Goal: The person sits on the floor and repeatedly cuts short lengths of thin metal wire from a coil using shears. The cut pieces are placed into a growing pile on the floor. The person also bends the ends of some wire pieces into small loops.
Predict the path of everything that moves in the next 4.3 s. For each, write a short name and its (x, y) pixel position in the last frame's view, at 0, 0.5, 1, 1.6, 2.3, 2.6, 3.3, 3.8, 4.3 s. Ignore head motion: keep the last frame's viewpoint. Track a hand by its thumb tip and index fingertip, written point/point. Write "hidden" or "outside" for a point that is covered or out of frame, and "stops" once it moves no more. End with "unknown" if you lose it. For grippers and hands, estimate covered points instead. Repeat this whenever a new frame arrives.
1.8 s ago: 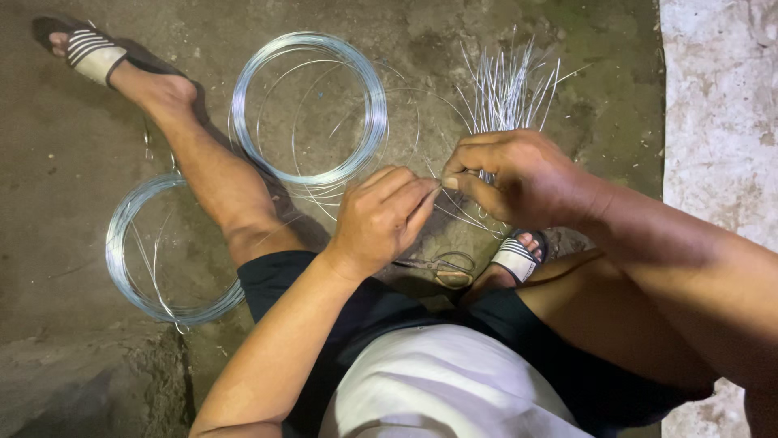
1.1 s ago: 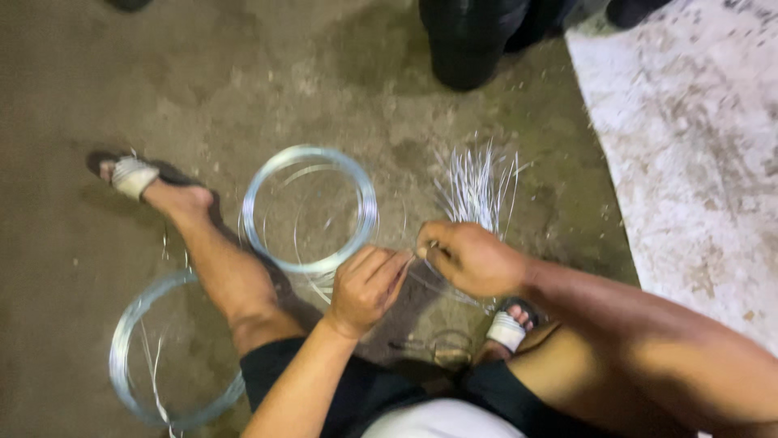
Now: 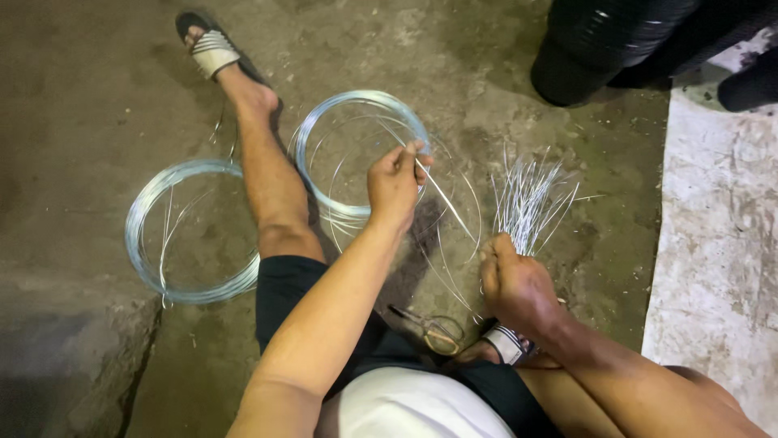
metal shears: (432, 328) (432, 328) (443, 327) (439, 324) (411, 242) (412, 243) (417, 268) (431, 330) (429, 333)
thin looped wire piece: (442, 195) (442, 219) (349, 280) (338, 293) (347, 289) (345, 291) (332, 296) (154, 235) (171, 233)
left hand: (409, 147)/(422, 144) (389, 139)/(400, 137) (387, 212)/(397, 219) (367, 233)/(383, 240) (379, 246)/(393, 256) (378, 249)/(391, 260) (359, 241)/(371, 249) (140, 197)/(152, 200) (211, 215)/(166, 193)
right hand: (484, 257)/(489, 253) (488, 282)/(490, 261) (469, 342)/(467, 325) (441, 335)/(449, 315) (404, 263)/(403, 257) (409, 266)/(404, 263) (416, 284)/(420, 287) (426, 324)/(433, 322) (445, 279)/(448, 279)

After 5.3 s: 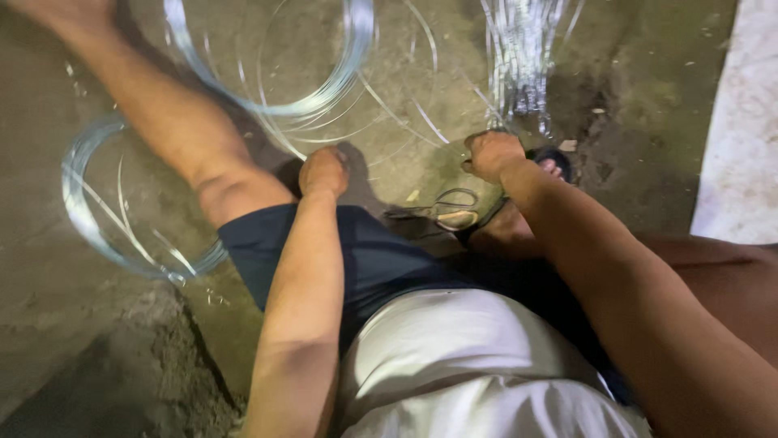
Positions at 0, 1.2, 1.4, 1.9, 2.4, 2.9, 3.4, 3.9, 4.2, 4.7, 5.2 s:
thin looped wire piece: (484, 107) (548, 25) (553, 25) (533, 114) (536, 103) (511, 103) (505, 104) (474, 104) (462, 111) (473, 168) (457, 145)
left hand: (344, 157)/(340, 156) (354, 138)/(355, 128) (389, 131)/(384, 119) (496, 171)/(497, 149) (488, 170)/(489, 124) (473, 161)/(482, 130) (460, 162)/(460, 136) (439, 129)/(444, 112) (438, 129)/(437, 112) (443, 189)/(442, 179) (435, 169)/(437, 150)
right hand: (467, 167)/(474, 152) (549, 42)/(562, 33) (557, 36)/(568, 23) (536, 103)/(535, 104) (515, 111)/(514, 121) (501, 97)/(496, 112) (533, 102)/(506, 100) (507, 107)/(495, 110) (485, 133)/(486, 114) (487, 147)/(484, 134) (470, 170)/(477, 161)

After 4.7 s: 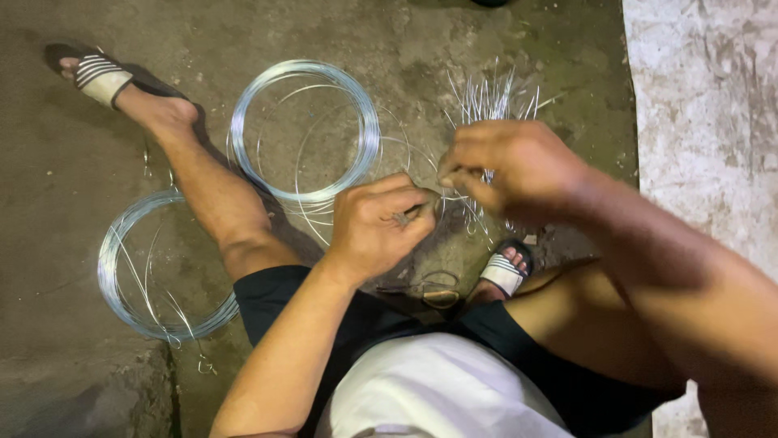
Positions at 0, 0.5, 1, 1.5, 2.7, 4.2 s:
thin looped wire piece: (447, 195) (437, 181) (447, 191) (427, 179) (425, 183) (422, 200)
left hand: (429, 209)/(428, 200) (423, 192)/(424, 179) (428, 205)/(429, 193) (416, 186)/(414, 175) (415, 190)/(413, 178) (408, 215)/(408, 203)
right hand: (455, 182)/(453, 174) (446, 200)/(451, 196) (445, 196)/(438, 200) (438, 194)/(433, 185) (432, 199)/(428, 194) (432, 204)/(432, 190)

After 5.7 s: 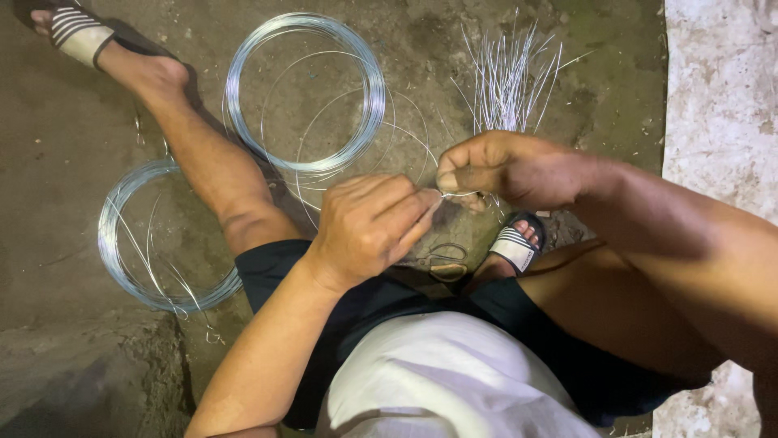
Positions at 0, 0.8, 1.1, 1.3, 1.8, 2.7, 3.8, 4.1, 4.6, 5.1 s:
metal shears: (438, 263) (438, 263) (438, 263) (438, 263) (438, 263) (438, 263) (444, 257) (428, 181) (377, 164) (408, 179)
thin looped wire piece: (447, 195) (438, 199) (442, 208) (440, 208) (412, 170) (390, 177) (330, 237) (323, 236) (329, 238) (306, 231)
left hand: (431, 211)/(432, 198) (424, 210)/(423, 199) (421, 224)/(432, 209) (417, 222)/(432, 209) (397, 178)/(407, 162) (313, 123)/(325, 113) (330, 184)/(348, 187) (324, 179)/(343, 185) (342, 187)/(357, 193) (285, 176)/(302, 168)
right hand: (439, 183)/(453, 206) (442, 198)/(450, 186) (450, 218)/(459, 223) (448, 216)/(452, 221) (438, 186)/(438, 179) (453, 231)/(449, 222) (455, 265)/(457, 250) (441, 195)/(424, 201) (378, 193)/(379, 186) (410, 196)/(414, 191)

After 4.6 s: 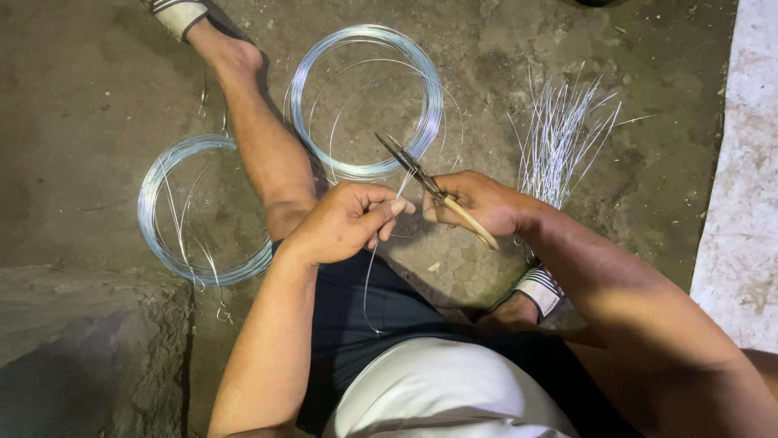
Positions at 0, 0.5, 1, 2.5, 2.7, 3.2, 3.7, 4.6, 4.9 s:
metal shears: (438, 192) (449, 209) (452, 281) (454, 290) stops
thin looped wire piece: (372, 253) (346, 241) (140, 300) (162, 232) stops
thin looped wire piece: hidden hidden hidden (510, 225) (513, 224) (542, 205) (546, 191) (537, 193) (523, 194)
left hand: (400, 208)/(411, 216) (346, 184)/(361, 179) (110, 220)/(118, 230) (365, 161)/(368, 155) (386, 165)/(389, 157) (480, 196)/(485, 179) (504, 204)/(505, 191) (514, 208)/(522, 185) (501, 206)/(505, 192)
right hand: (429, 219)/(429, 212) (446, 225)/(449, 220) (468, 294)/(475, 285) (515, 241)/(507, 235) (519, 230)/(516, 223) (547, 195)/(540, 189) (530, 189)/(525, 178) (530, 189)/(525, 186) (540, 199)/(518, 187)

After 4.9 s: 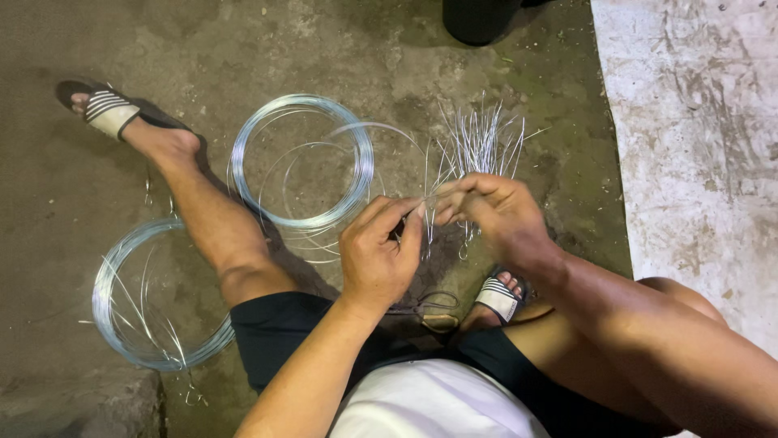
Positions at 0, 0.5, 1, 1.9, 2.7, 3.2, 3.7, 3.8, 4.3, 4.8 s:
thin looped wire piece: (440, 198) (440, 193) (426, 202) (427, 231) (443, 240) (422, 213) (445, 244) (437, 239) (420, 226) (427, 226)
left hand: (421, 211)/(420, 199) (423, 212)/(421, 199) (412, 202)/(413, 196) (418, 234)/(419, 224) (419, 246)/(422, 236) (412, 222)/(409, 212) (421, 251)/(425, 242) (418, 248)/(421, 236) (410, 234)/(410, 226) (411, 240)/(413, 229)
right hand: (459, 200)/(439, 194) (465, 183)/(456, 184) (448, 222)/(440, 216) (439, 231)/(447, 229) (445, 225)/(436, 221) (426, 222)/(421, 229) (435, 240)/(427, 249) (427, 234)/(423, 246) (429, 230)/(427, 216) (438, 248)/(433, 224)

